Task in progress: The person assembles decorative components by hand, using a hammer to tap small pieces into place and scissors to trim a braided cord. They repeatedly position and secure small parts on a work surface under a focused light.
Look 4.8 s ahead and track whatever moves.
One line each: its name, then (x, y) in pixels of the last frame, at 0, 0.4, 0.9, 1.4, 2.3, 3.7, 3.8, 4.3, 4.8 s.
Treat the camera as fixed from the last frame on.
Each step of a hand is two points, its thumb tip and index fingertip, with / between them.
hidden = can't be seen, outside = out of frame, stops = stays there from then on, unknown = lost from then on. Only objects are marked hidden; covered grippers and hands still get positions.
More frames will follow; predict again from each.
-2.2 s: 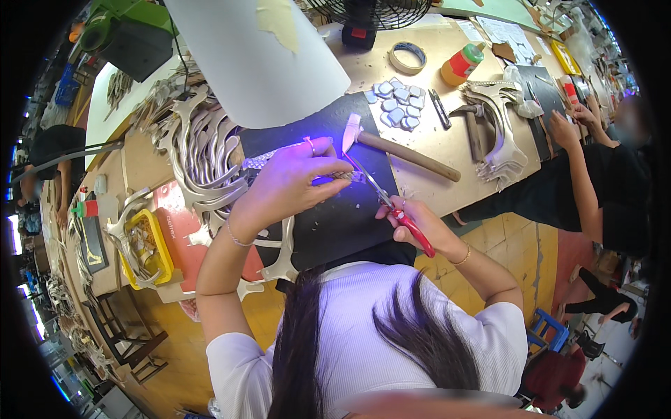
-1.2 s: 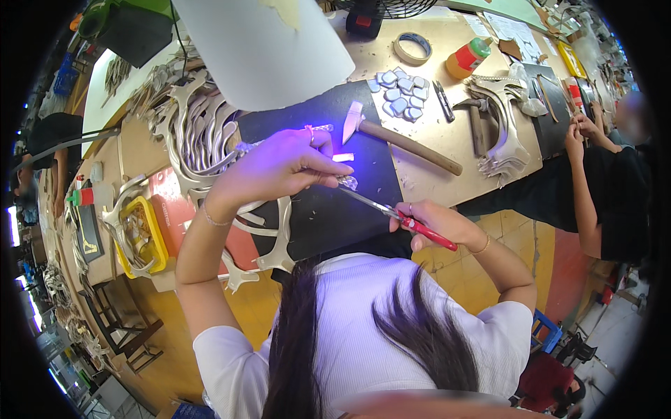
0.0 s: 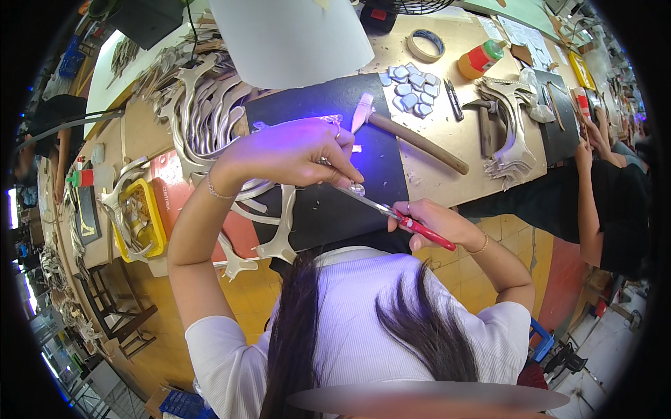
red-handled scissors: (396, 215) (396, 214) (396, 213) (463, 152) (461, 147) (470, 152) stops
gold branched leather strap piece: (287, 196) (287, 196) (287, 196) (287, 196) (279, 169) (282, 171) (282, 172) (282, 171) hidden
silver braided strip: (335, 182) (335, 182) (338, 181) (314, 141) (306, 157) (296, 157) (297, 158) (297, 156) hidden
left hand: (344, 192)/(360, 180) (343, 190)/(360, 179) (340, 180)/(355, 178) (326, 141)/(331, 131) (341, 159)/(343, 149) (349, 167)/(353, 151) (348, 167)/(352, 151) (349, 167)/(353, 150) (333, 158)/(339, 145)
right hand: (405, 255)/(397, 227) (404, 255)/(399, 227) (391, 250)/(409, 226) (449, 163)/(465, 155) (462, 164)/(475, 155) (365, 179)/(362, 162) (365, 178)/(362, 161) (365, 175)/(364, 157) (346, 176)/(351, 159)

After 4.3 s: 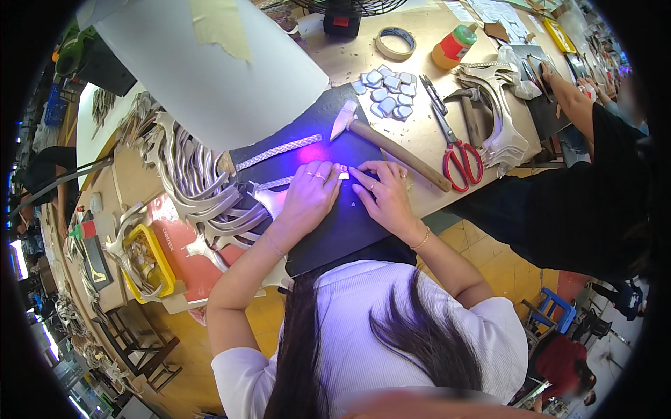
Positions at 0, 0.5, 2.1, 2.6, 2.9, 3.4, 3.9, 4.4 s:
left hand: (338, 183)/(338, 166) (321, 177)/(325, 163) (313, 172)/(314, 161) (328, 176)/(327, 168) (334, 175)/(336, 165) (331, 179)/(332, 167) (336, 183)/(337, 172) (337, 182)/(338, 170)
right hand: (356, 189)/(351, 171) (337, 192)/(339, 175) (323, 193)/(321, 172) (366, 179)/(367, 155) (384, 323)/(459, 299) (361, 291)/(383, 265) (401, 98)/(400, 95) (375, 83)/(377, 72)

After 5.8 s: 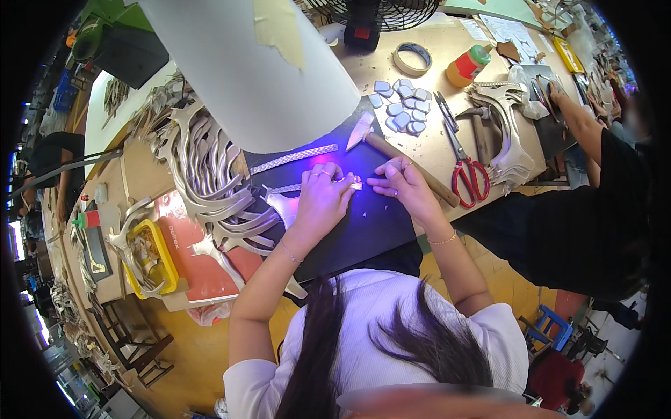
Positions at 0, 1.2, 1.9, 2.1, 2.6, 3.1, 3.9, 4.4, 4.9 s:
small grey patch: (382, 170) (372, 173) hidden hidden hidden hidden hidden (378, 174) (355, 181)
left hand: (352, 190)/(352, 178) (346, 190)/(345, 174) (342, 181)/(344, 172) (341, 179)/(344, 170) (342, 179)/(344, 172) (343, 177)/(344, 172) (345, 183)/(346, 174) stops
right hand: (386, 166)/(382, 168) (377, 166)/(374, 170) (376, 169)/(373, 172) (376, 168)/(373, 171) (376, 169)/(373, 173) (375, 171)/(372, 174) (375, 171)/(372, 176) (377, 168)/(373, 167) (361, 188)/(360, 179)

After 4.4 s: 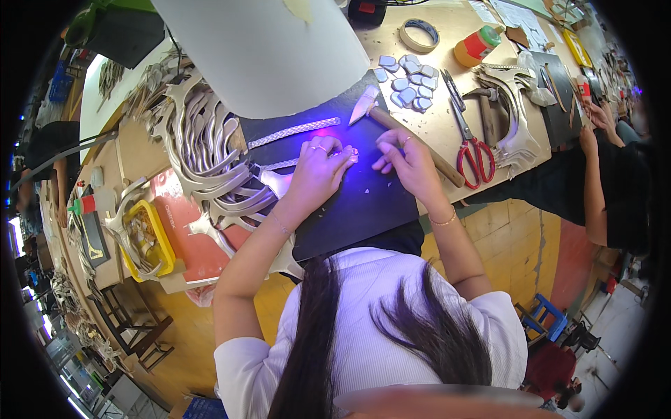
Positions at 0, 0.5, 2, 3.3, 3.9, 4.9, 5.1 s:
wooden-handled hammer with a shiny head: (407, 136) (407, 136) (407, 136) (407, 136) (407, 136) (404, 168) (407, 149)
small grey patch: (382, 150) (357, 157) (355, 156) (356, 155) (362, 155) stops
right hand: (380, 144)/(377, 143) (363, 165)/(363, 155) (359, 159)/(364, 153) (361, 157)/(359, 149) (376, 137)/(368, 122) (381, 154)/(371, 131) (386, 154)/(375, 126)

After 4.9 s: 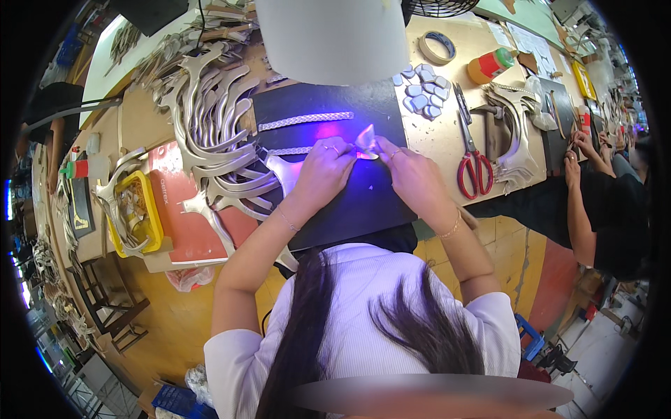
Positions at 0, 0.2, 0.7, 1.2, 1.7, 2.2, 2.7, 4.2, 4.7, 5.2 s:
wooden-handled hammer with a shiny head: (409, 170) (414, 152) (406, 183) (413, 182) (409, 170) (410, 169) (441, 151) (407, 178) (416, 136) (414, 132)
gold branched leather strap piece: (286, 174) (286, 174) (286, 176) (287, 176) (286, 174) (287, 184) (279, 184) (276, 170) (301, 176) (419, 236)
silver braided strip: (302, 150) (302, 151) (303, 150) (306, 151) (306, 150) (319, 147) (328, 136) (328, 178) (336, 191) (322, 178)
small grey patch: (369, 154) (369, 154) (369, 154) hidden hidden hidden hidden (363, 143) (392, 196) hidden
left hand: (354, 163)/(353, 154) (354, 162)/(352, 154) (353, 162)/(353, 154) (349, 169)/(352, 155) (348, 172)/(351, 156) (289, 185)/(322, 167) (289, 154)/(302, 143) (280, 164)/(283, 156) (301, 189)/(303, 172) (331, 217)/(361, 191)
right hand: (389, 153)/(382, 130) (395, 153)/(388, 125) (389, 175)/(380, 147) (391, 176)/(385, 146) (393, 165)/(386, 135) (390, 158)/(381, 132) (430, 148)/(427, 127) (381, 162)/(375, 134) (395, 118)/(392, 103) (441, 175)/(403, 162)

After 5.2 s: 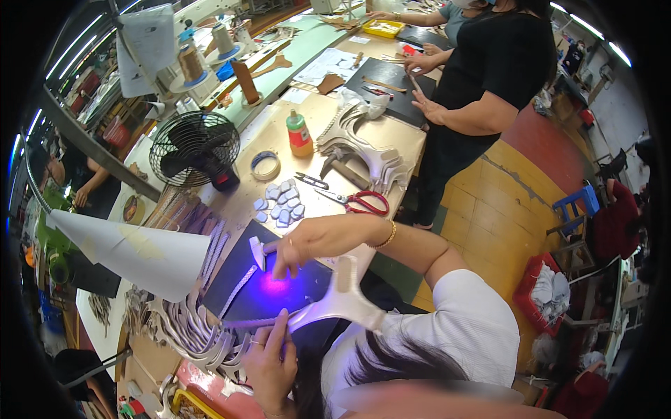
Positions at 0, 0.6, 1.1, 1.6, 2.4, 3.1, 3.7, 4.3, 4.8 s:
gold branched leather strap piece: (327, 306) (329, 177) (362, 149) (346, 148) (345, 156) stops
silver braided strip: (238, 290) (238, 290) (238, 290) (239, 289) (254, 301) (261, 304) (264, 296) (270, 311) (273, 312)
gold branched leather strap piece: hidden hidden hidden hidden (215, 350) outside (273, 341) stops
left hand: (286, 338)/(282, 311) (303, 310)/(287, 286) (288, 316)/(271, 295) (252, 290)/(241, 280) (221, 334)/(214, 329) (258, 415)/(247, 412) (287, 323)/(283, 312) (316, 320)/(300, 305) (320, 319)/(305, 301)
right hand: (285, 271)/(277, 279) (372, 195)/(352, 169) (362, 149)/(363, 133) (334, 166)/(330, 149) (290, 240)/(278, 229) (277, 287)/(267, 281) (282, 290)/(279, 284) (285, 303)/(279, 299) (292, 298)/(284, 298)

